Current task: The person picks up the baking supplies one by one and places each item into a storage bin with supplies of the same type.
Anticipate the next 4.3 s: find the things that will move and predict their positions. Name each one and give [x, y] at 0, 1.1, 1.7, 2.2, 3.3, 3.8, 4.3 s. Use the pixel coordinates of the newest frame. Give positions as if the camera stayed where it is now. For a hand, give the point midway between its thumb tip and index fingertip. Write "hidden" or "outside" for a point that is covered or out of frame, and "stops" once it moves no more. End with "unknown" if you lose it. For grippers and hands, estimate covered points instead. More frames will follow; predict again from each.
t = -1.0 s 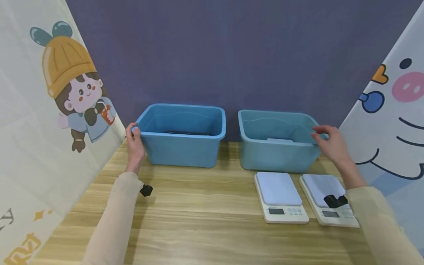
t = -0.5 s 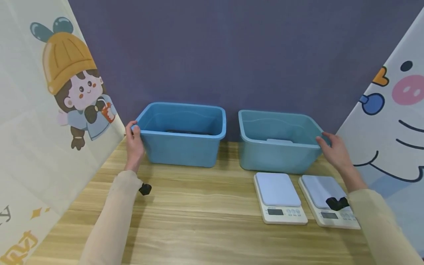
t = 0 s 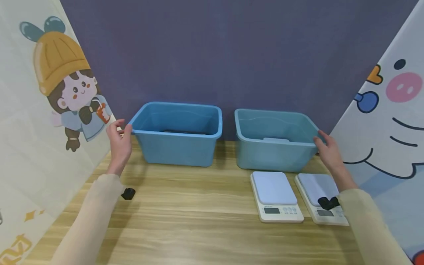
left hand: [127, 122] [191, 145] [217, 150] [230, 154] [247, 156] [256, 163] [265, 169]

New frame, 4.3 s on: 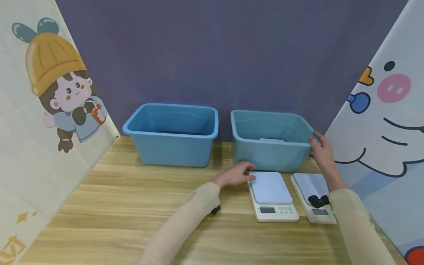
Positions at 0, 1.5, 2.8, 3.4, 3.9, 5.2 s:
white digital kitchen scale: [272, 196] [271, 199] [272, 197] [273, 185] [276, 170] [281, 122]
left hand: [258, 174] [258, 181] [266, 175] [267, 164] [267, 150] [265, 103]

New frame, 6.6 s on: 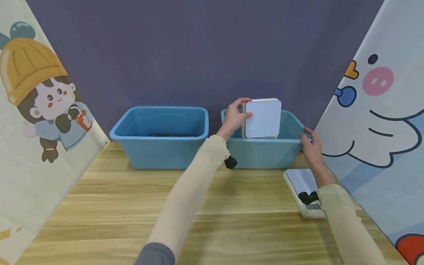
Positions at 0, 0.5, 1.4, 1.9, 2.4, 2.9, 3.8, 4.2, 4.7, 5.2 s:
white digital kitchen scale: [262, 124] [260, 130] [242, 137] stops
left hand: [255, 105] [256, 120] [255, 117] [276, 124] [290, 144] [292, 159] [295, 172] [292, 173] [298, 177] [295, 182]

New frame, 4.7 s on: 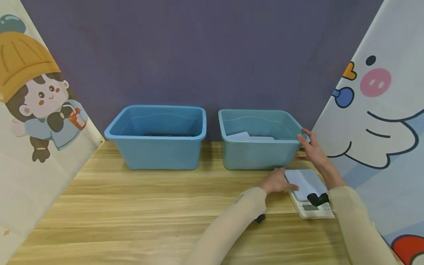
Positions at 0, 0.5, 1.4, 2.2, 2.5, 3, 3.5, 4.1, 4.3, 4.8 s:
white digital kitchen scale: [309, 193] [308, 198] [299, 196] [293, 197] [293, 197] [292, 194] [287, 186] [284, 167] [283, 159] [280, 138]
left hand: [296, 178] [293, 183] [283, 180] [280, 178] [280, 178] [281, 176] [279, 169] [274, 152] [273, 144] [266, 121]

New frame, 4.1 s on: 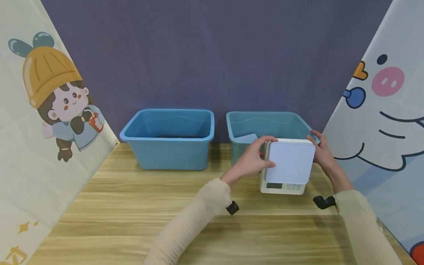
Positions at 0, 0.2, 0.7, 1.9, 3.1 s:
white digital kitchen scale: [288, 166] [286, 158] [281, 137] [265, 117] [256, 135]
left hand: [280, 153] [278, 144] [271, 122] [256, 102] [252, 125]

